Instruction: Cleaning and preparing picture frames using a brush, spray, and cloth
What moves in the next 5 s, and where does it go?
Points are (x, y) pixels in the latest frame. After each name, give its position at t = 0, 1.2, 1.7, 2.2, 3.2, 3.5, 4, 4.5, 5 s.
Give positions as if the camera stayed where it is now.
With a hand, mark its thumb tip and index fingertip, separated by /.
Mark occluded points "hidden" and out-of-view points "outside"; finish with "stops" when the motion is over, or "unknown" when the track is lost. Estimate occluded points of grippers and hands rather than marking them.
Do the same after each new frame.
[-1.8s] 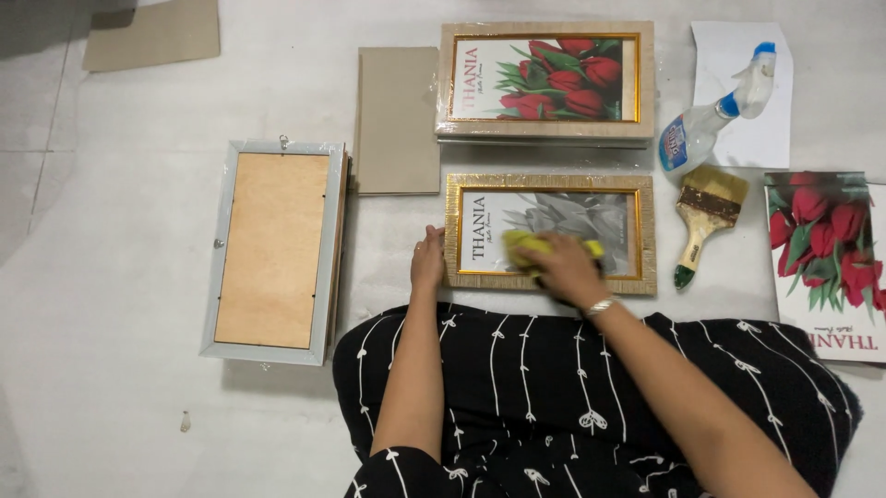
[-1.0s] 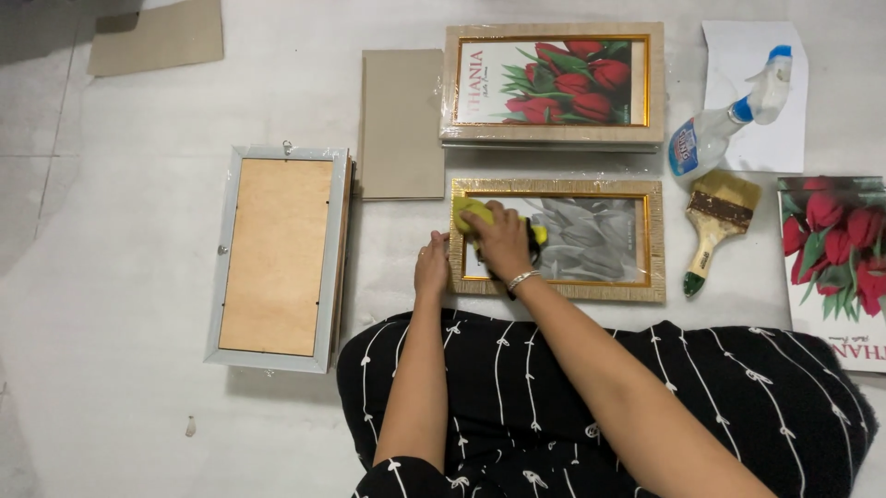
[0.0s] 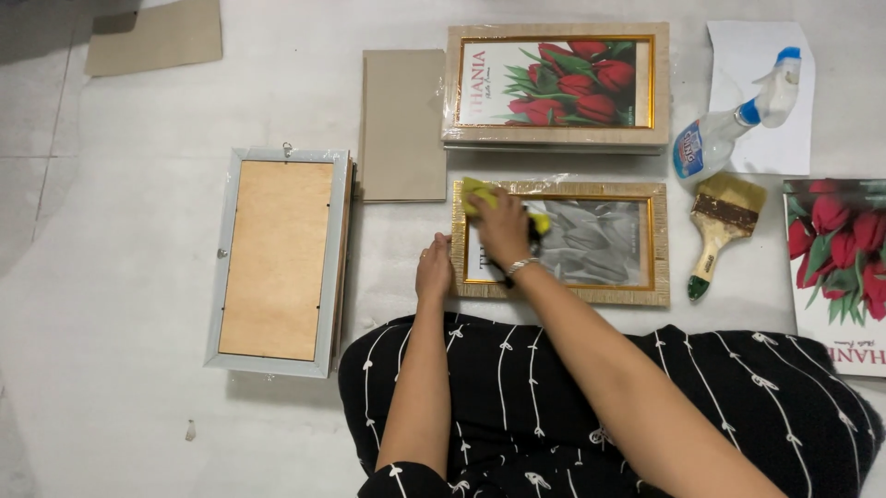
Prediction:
yellow cloth with black trim: (497, 210) (493, 238) (631, 252) (494, 263) (590, 240) (539, 254) (502, 265) (510, 209) (498, 221)
right hand: (482, 219)/(471, 198) (488, 251)/(475, 229) (625, 266)/(623, 233) (485, 281)/(465, 260) (585, 250)/(572, 232) (536, 260)/(525, 252) (501, 267)/(488, 260) (501, 214)/(489, 195) (492, 234)/(484, 216)

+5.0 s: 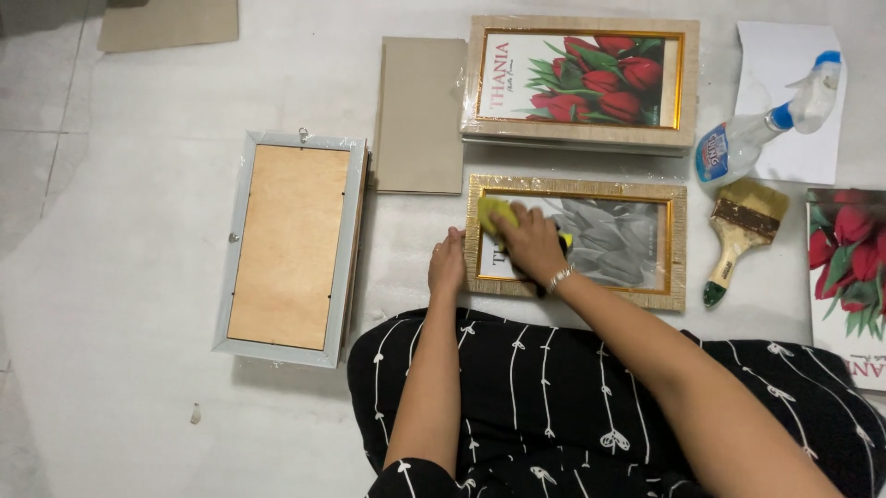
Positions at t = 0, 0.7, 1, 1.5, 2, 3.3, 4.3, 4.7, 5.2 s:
yellow cloth with black trim: (511, 221) (589, 215) (643, 241) (483, 248) (655, 254) (592, 234) (653, 205) (649, 263) (656, 203)
right hand: (504, 234)/(497, 216) (586, 222)/(576, 198) (634, 247)/(638, 217) (475, 271)/(462, 242) (644, 271)/(640, 239) (580, 245)/(585, 217) (646, 216)/(649, 189) (651, 279)/(638, 250) (649, 216)/(646, 190)

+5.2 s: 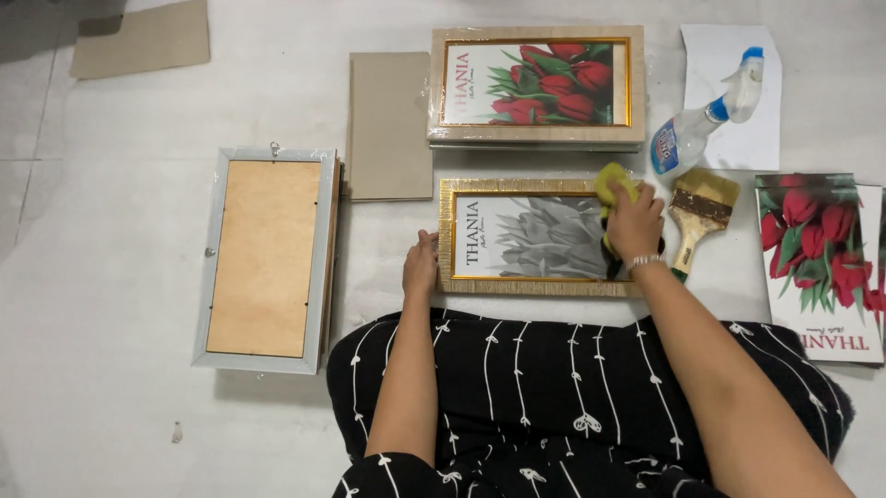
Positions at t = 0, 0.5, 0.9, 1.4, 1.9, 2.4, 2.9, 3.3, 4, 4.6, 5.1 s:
gold picture frame with grayscale tulip print: (543, 237) (543, 237) (543, 237) (543, 237) (543, 237) (543, 237) (543, 237) (543, 237) (543, 237) (545, 246) (571, 199)
yellow cloth with black trim: (619, 198) (561, 222) (517, 233) (508, 194) (471, 189) (468, 243) (607, 252) (557, 279) (792, 297) (823, 333) (823, 333)
left hand: (421, 230)/(441, 236) (422, 228)/(443, 235) (422, 226)/(443, 234) (423, 226)/(444, 234) (424, 222)/(443, 232) (420, 224)/(439, 233) (433, 229)/(435, 231) (439, 238)/(432, 237) (444, 247)/(420, 231) (444, 246)/(426, 232) (440, 210)/(432, 194)
right hand: (614, 210)/(609, 186) (556, 238)/(551, 233) (523, 255)/(511, 241) (507, 220)/(496, 201) (480, 218)/(471, 209) (474, 264)/(460, 243) (585, 241)/(587, 214) (531, 250)/(520, 235) (661, 241)/(686, 213) (628, 223)/(647, 218) (675, 191)/(682, 188)

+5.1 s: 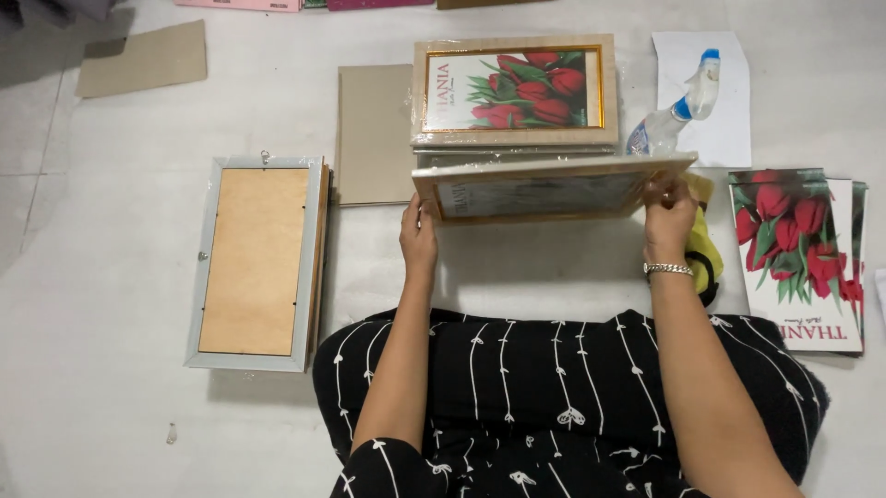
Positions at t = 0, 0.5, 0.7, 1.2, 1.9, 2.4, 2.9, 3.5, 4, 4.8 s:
gold picture frame with grayscale tulip print: (545, 191) (556, 210) (551, 237) (529, 232) (521, 228) (524, 240) stops
wide paintbrush with green-tipped handle: (669, 200) (669, 200) (669, 200) (669, 200) (669, 200) (677, 205) (685, 233) (634, 249) (629, 250) (635, 179)
left hand: (426, 207)/(420, 194) (399, 210)/(429, 213) (418, 237)/(424, 238) (426, 255)/(420, 237) (434, 257)/(416, 234) (438, 252)/(416, 238) (429, 239)/(392, 229) (437, 241)/(395, 231) (440, 242)/(397, 230) (458, 265)/(398, 230)
right hand: (649, 185)/(655, 182) (689, 209)/(667, 205) (678, 223)/(664, 217) (635, 248)/(639, 230) (640, 246)/(643, 231) (656, 250)/(678, 238) (690, 222)/(698, 216) (610, 242)/(611, 235) (604, 238)/(625, 234) (640, 172)/(638, 156)

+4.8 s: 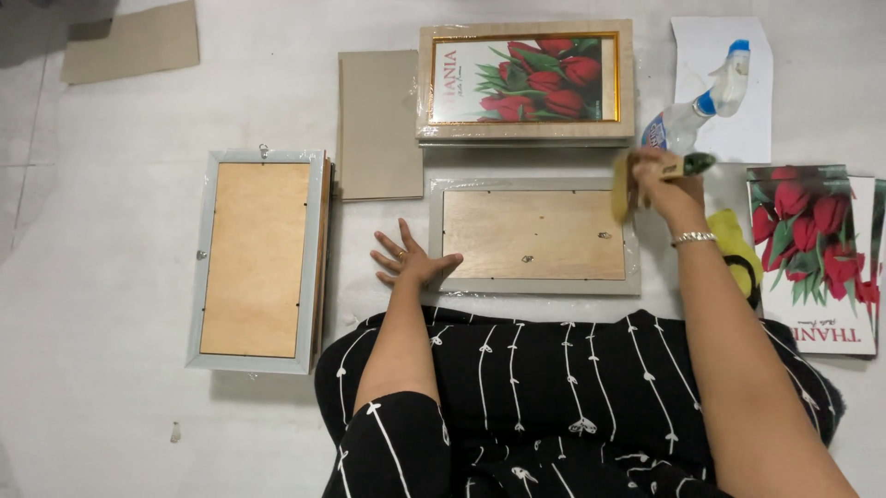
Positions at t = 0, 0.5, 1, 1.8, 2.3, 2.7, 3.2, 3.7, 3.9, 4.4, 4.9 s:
wide paintbrush with green-tipped handle: (651, 176) (637, 270) (453, 256) (613, 260) (477, 253) (471, 190) (444, 170) (583, 187) (646, 188) (436, 185) (664, 183)
left hand: (460, 257)/(399, 221) (434, 228)/(399, 225) (407, 223)/(398, 220) (415, 225)/(401, 224) (414, 224)/(402, 222) (418, 223)/(404, 222) (450, 236)/(403, 219) stops
right hand: (652, 165)/(651, 148) (628, 285)/(618, 265) (447, 277)/(440, 253) (608, 276)/(601, 255) (453, 244)/(452, 228) (447, 186)/(465, 174) (439, 185)/(434, 159) (585, 202)/(578, 181) (642, 197)/(648, 192) (431, 201)/(434, 183) (638, 195)/(652, 179)

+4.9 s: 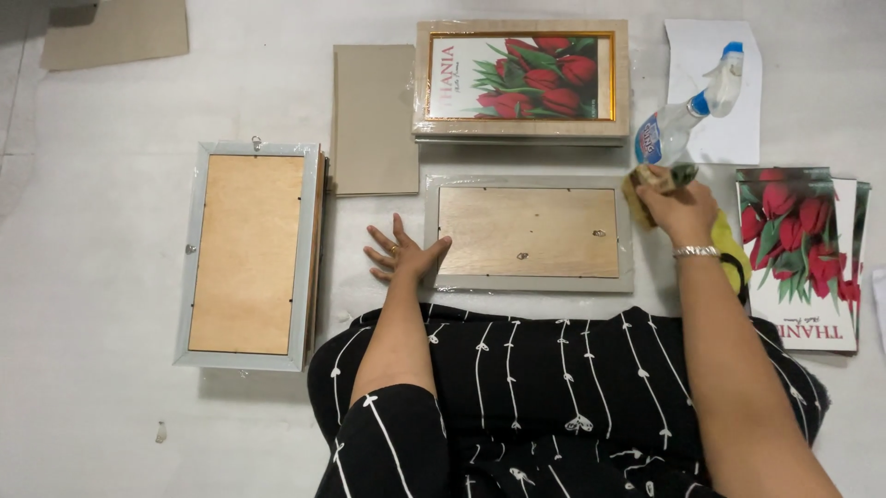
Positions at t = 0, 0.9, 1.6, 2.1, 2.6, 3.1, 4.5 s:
wide paintbrush with green-tipped handle: (655, 185) (601, 227) (582, 185) (524, 211) (491, 228) (474, 252) (469, 160)
left hand: (450, 238)/(394, 214) (450, 238)/(393, 216) (452, 236)/(396, 214) (450, 234)/(396, 212) (435, 222)/(396, 215) (422, 218)/(395, 217) (412, 218)/(396, 218)
right hand: (630, 196)/(643, 181) (589, 225)/(593, 209) (563, 189)/(573, 171) (505, 208)/(515, 193) (477, 230)/(479, 211) (462, 261)/(455, 239) (450, 167)/(457, 146)

